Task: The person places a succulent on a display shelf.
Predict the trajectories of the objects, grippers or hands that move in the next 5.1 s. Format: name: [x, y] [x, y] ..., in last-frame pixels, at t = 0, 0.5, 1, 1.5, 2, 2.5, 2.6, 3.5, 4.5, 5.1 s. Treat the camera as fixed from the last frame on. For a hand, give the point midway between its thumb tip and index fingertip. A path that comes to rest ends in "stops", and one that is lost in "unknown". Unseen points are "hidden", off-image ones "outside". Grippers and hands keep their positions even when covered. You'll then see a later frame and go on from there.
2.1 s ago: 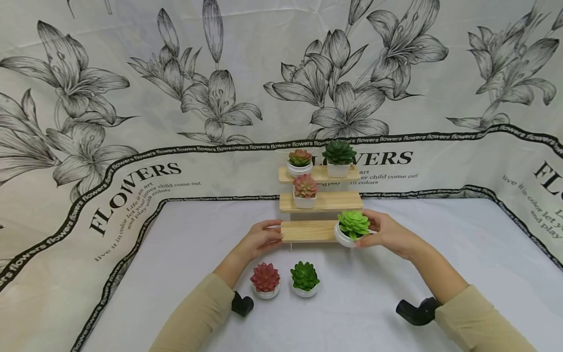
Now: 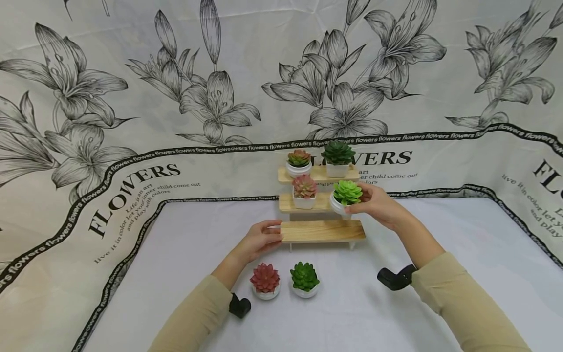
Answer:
right hand: [353, 198] [351, 196] [351, 193] [357, 193] [364, 201] [364, 209] [363, 212] [337, 251] [313, 276] [312, 278]

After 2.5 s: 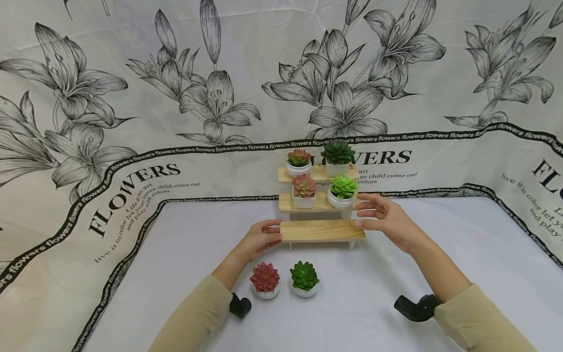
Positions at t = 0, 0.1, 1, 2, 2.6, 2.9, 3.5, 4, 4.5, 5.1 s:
dark green succulent in white round pot: [304, 279] [304, 279] [304, 279] [304, 279] [304, 279] [304, 278] [305, 277] [305, 271] [307, 260] [307, 245]
right hand: [363, 208] [362, 212] [336, 250] [313, 276] [312, 277] [312, 276] [313, 275] [315, 268] [316, 257] [316, 243]

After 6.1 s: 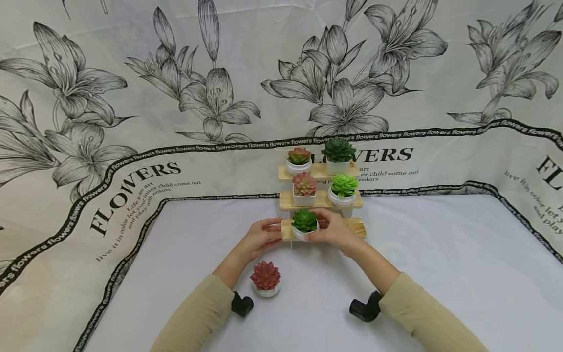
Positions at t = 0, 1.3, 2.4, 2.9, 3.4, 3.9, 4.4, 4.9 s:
right hand: [315, 224] [315, 220] [330, 229] [332, 238] [321, 251] [309, 263] [299, 269] [289, 272]

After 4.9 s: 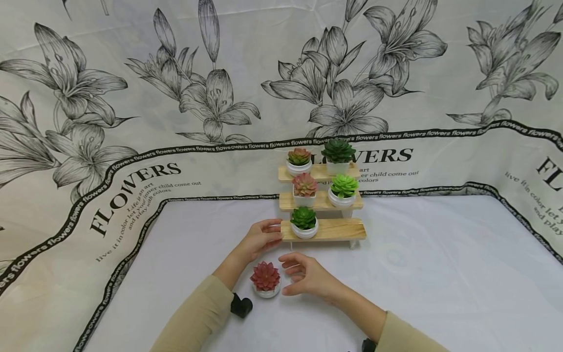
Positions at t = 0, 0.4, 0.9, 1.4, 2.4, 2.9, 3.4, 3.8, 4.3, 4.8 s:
red succulent in white round pot: [266, 280] [266, 280] [266, 279] [265, 278] [265, 278] [269, 278] [280, 276] [289, 273] [298, 269] [310, 264]
right hand: [289, 273] [283, 275] [278, 274] [275, 278] [275, 278] [278, 277] [289, 275] [298, 272] [307, 268] [318, 263]

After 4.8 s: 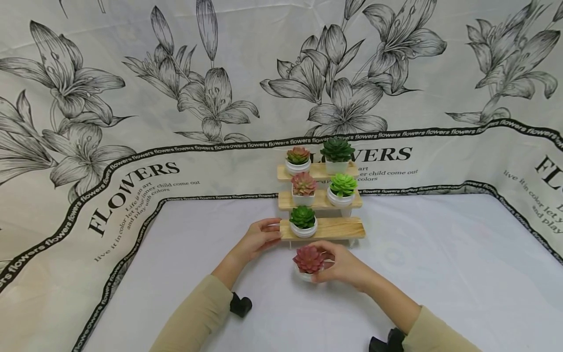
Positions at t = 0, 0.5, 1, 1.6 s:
red succulent in white round pot: [309, 263] [321, 256] [332, 241] hidden
right hand: [317, 262] [330, 254] [341, 240] unknown

